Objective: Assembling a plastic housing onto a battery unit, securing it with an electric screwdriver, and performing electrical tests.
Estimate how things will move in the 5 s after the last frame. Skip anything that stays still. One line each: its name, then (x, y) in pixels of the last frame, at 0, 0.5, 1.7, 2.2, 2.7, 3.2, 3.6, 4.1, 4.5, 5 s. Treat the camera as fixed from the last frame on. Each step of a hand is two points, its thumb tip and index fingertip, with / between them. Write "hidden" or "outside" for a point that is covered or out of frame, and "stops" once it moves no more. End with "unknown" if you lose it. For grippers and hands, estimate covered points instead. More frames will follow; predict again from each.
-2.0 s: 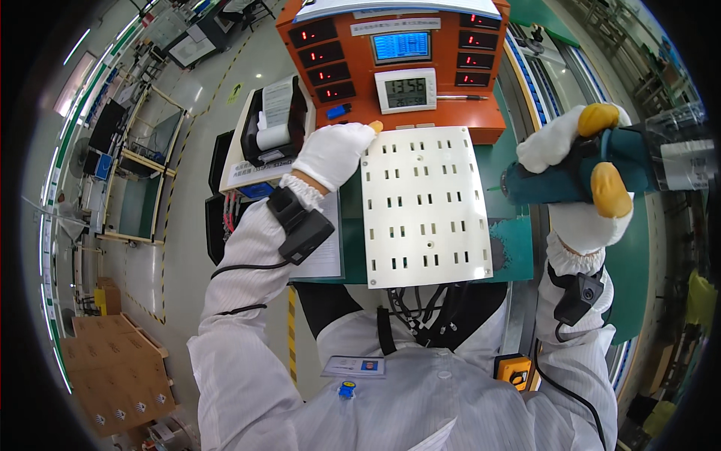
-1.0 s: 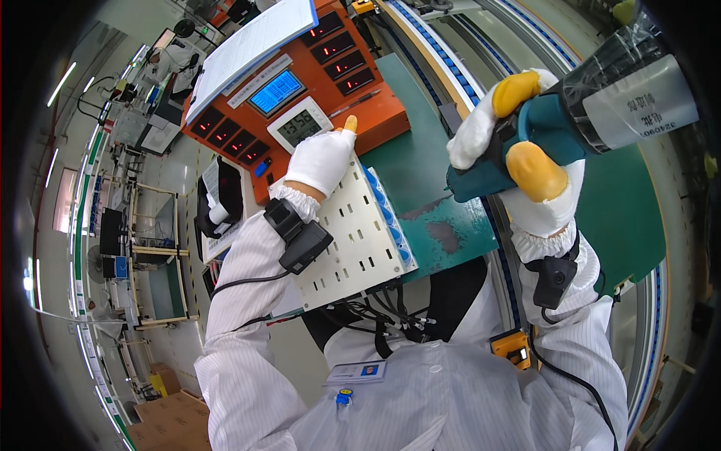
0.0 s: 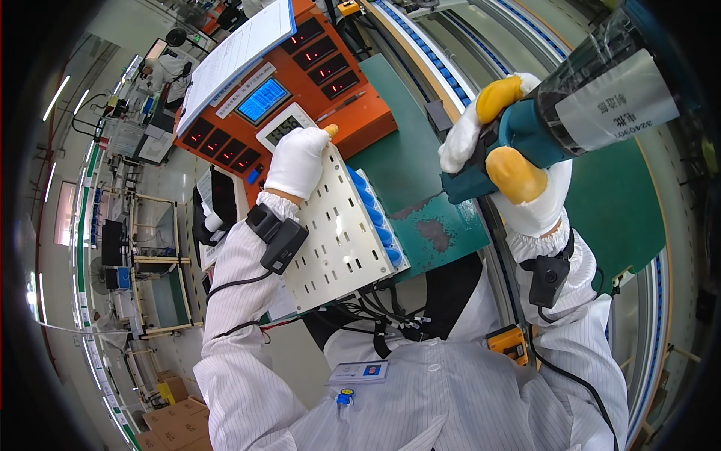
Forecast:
teal electric screwdriver: (546, 124) (510, 117) (365, 15) (293, 39) (283, 53) (272, 58) (282, 50) (269, 50) (174, 120) (193, 142)
left hand: (325, 141)/(330, 134) (323, 160)/(330, 152) (332, 151)/(313, 131) (470, 221)/(466, 207) (477, 221)/(473, 208) (484, 178)/(503, 178) (507, 191)/(508, 169) (475, 203)/(480, 189) (476, 207)/(468, 192) (474, 215)/(467, 200)
right hand: (539, 121)/(479, 107) (473, 143)/(449, 79) (313, 63)/(310, 36) (272, 69)/(279, 58) (268, 81)/(273, 70) (260, 90)/(267, 79) (268, 77)/(277, 70) (258, 74)/(261, 67) (160, 126)/(169, 131) (184, 173)/(191, 149)

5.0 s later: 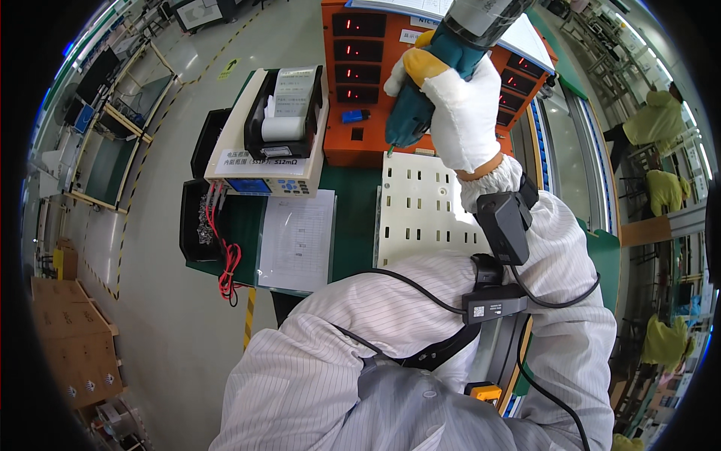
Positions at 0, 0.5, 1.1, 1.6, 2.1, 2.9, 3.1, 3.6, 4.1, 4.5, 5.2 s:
teal electric screwdriver: (453, 51) (428, 45) (429, 49) (424, 57) (370, 45) hidden hidden hidden hidden hidden hidden
white printed label: hidden hidden hidden hidden hidden hidden hidden hidden hidden (305, 39) (284, 67)
white label roll strip: (292, 98) (292, 98) (292, 98) (292, 98) (292, 98) (292, 98) (292, 98) (292, 98) (292, 98) (300, 77) (284, 100)
left hand: (531, 291)/(528, 277) (530, 293)/(526, 278) (531, 291)/(529, 277) (529, 292)/(528, 277) (522, 284)/(522, 270) (549, 280)/(550, 259) (554, 262)/(558, 246) (302, 26)/(292, 23) (261, 54)/(269, 68) (271, 41)/(276, 26) (270, 75)/(276, 59)
right hand: (405, 60)/(415, 44) (389, 62)/(391, 53) (381, 72)/(388, 46) (378, 76)/(388, 56) (365, 158)/(365, 121) unknown

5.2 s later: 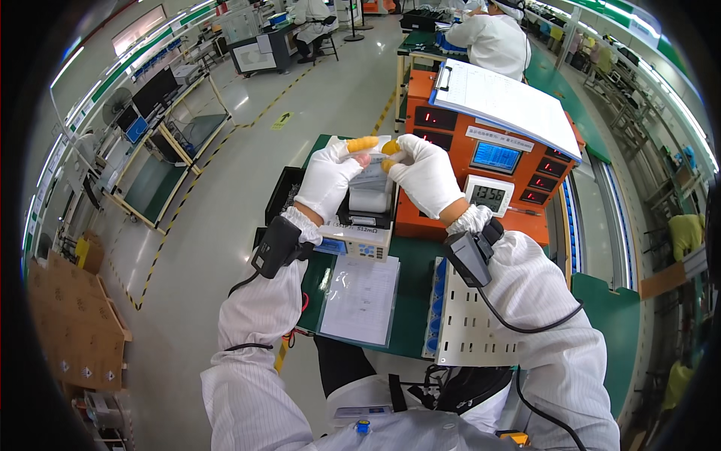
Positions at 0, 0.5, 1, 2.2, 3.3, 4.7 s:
battery pack with blue cells and white housing: (473, 316) (473, 316) (473, 316) (473, 316) (473, 316) (490, 301)
white printed label: (376, 149) (376, 142) (414, 250) (488, 292) (490, 294) (494, 295)
left hand: (366, 155)/(369, 140) (372, 150)/(376, 146) (345, 107)/(339, 116) (470, 293)/(456, 289) (470, 297)/(456, 293) (445, 353)/(433, 363)
right hand: (387, 165)/(385, 152) (390, 166)/(395, 163) (436, 264)/(439, 264) (496, 279)/(495, 271) (494, 278)/(496, 271) (491, 241)/(509, 215)

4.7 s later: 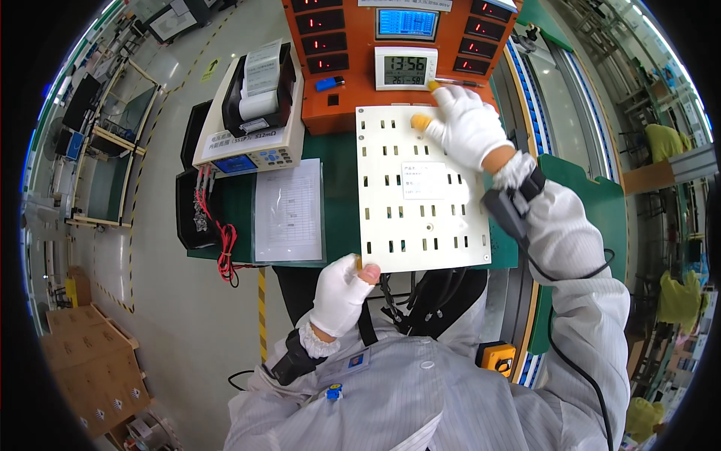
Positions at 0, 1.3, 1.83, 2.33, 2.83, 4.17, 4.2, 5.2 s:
battery pack with blue cells and white housing: (422, 189) (439, 216) (439, 211) (433, 214) (438, 206) (451, 246) (452, 244) (437, 233)
white printed label: (424, 180) (442, 202) (444, 199) (439, 202) (446, 202) (451, 182) (451, 183) (455, 202)
left hand: (377, 263)/(373, 276) (333, 251)/(325, 218) (354, 259)/(346, 235) (337, 254)/(318, 243) (391, 277)/(377, 251) (398, 268)/(376, 230) (398, 267)/(376, 231) (384, 258)/(379, 237)
right hand: (417, 119)/(438, 88) (553, 211)/(532, 213) (523, 245)/(514, 222) (501, 237)/(499, 219) (494, 255)/(499, 216) (492, 230)/(505, 211) (492, 229)/(505, 212) (532, 251)/(538, 226)

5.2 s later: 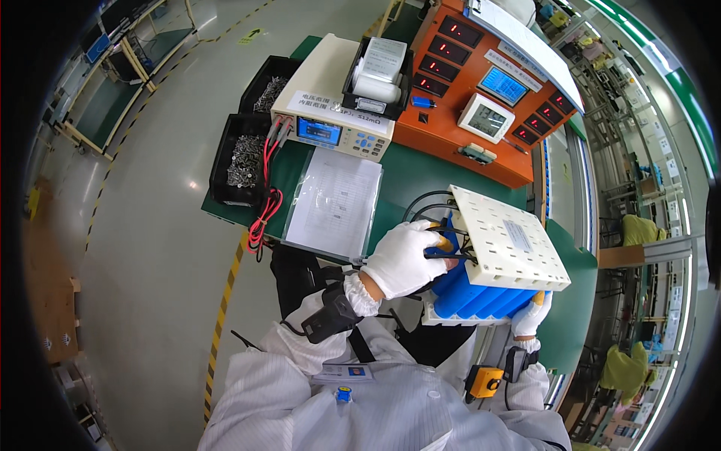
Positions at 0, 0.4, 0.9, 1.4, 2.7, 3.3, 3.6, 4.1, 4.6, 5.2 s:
battery pack with blue cells and white housing: (496, 257) (497, 259) (507, 263) (502, 246) (482, 234) (515, 223) (491, 240) (482, 235) stops
white printed label: (517, 236) (517, 235) (523, 231) (512, 205) hidden hidden hidden hidden hidden hidden
left hand: (452, 268)/(445, 249) (456, 272)/(436, 266) (438, 302)/(426, 301) (460, 284)/(434, 270) (414, 280)/(398, 263) (460, 185)/(450, 181) (443, 202)/(437, 212) (316, 147)/(360, 180) (237, 220)/(251, 215) (271, 239)/(267, 243)
right hand: (542, 289)/(544, 273) (539, 281)/(542, 264) (529, 276)/(538, 256) (523, 256)/(514, 252) (510, 277)/(498, 280) (542, 225)/(529, 238) (531, 229)/(515, 230) (555, 265)/(540, 266) (543, 303)/(533, 302) (441, 324)/(436, 321)

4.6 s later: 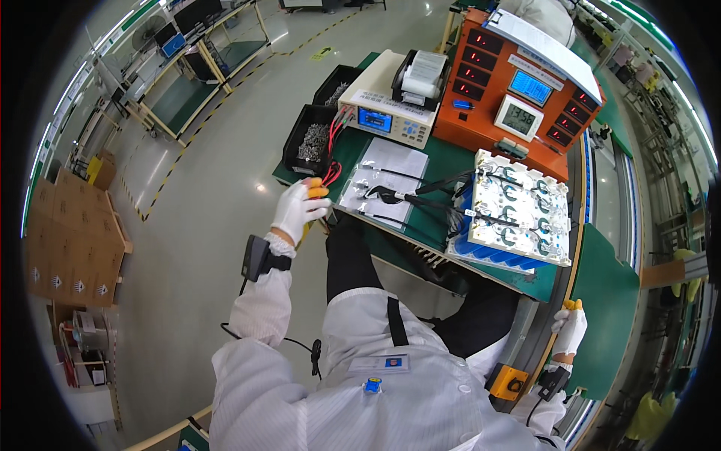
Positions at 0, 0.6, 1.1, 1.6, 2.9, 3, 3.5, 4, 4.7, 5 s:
red test lead with clip: (330, 175) (322, 195) (313, 238) (375, 231) (413, 177) (413, 177) (410, 207) stops
black test lead with clip: hidden hidden (336, 265) (359, 301) (342, 206) (339, 206) (336, 229) (366, 242) (359, 262) (359, 260)
left hand: (304, 181)/(317, 182) (331, 219)/(326, 223) (293, 216)/(303, 217) (331, 263)/(364, 255) (352, 217)/(350, 209) (353, 218)/(350, 210) (355, 238)/(352, 232) (390, 249)/(389, 248) (347, 212)/(355, 221) (335, 199)/(347, 207)
right hand: (577, 304)/(568, 302) (469, 296)/(465, 296) (367, 287)/(372, 239) (413, 282)/(409, 289) (545, 165)/(513, 155) (544, 167)/(514, 157) (511, 210)/(542, 177) (394, 261)/(402, 257) (397, 261)/(401, 253) (392, 276)/(391, 271)

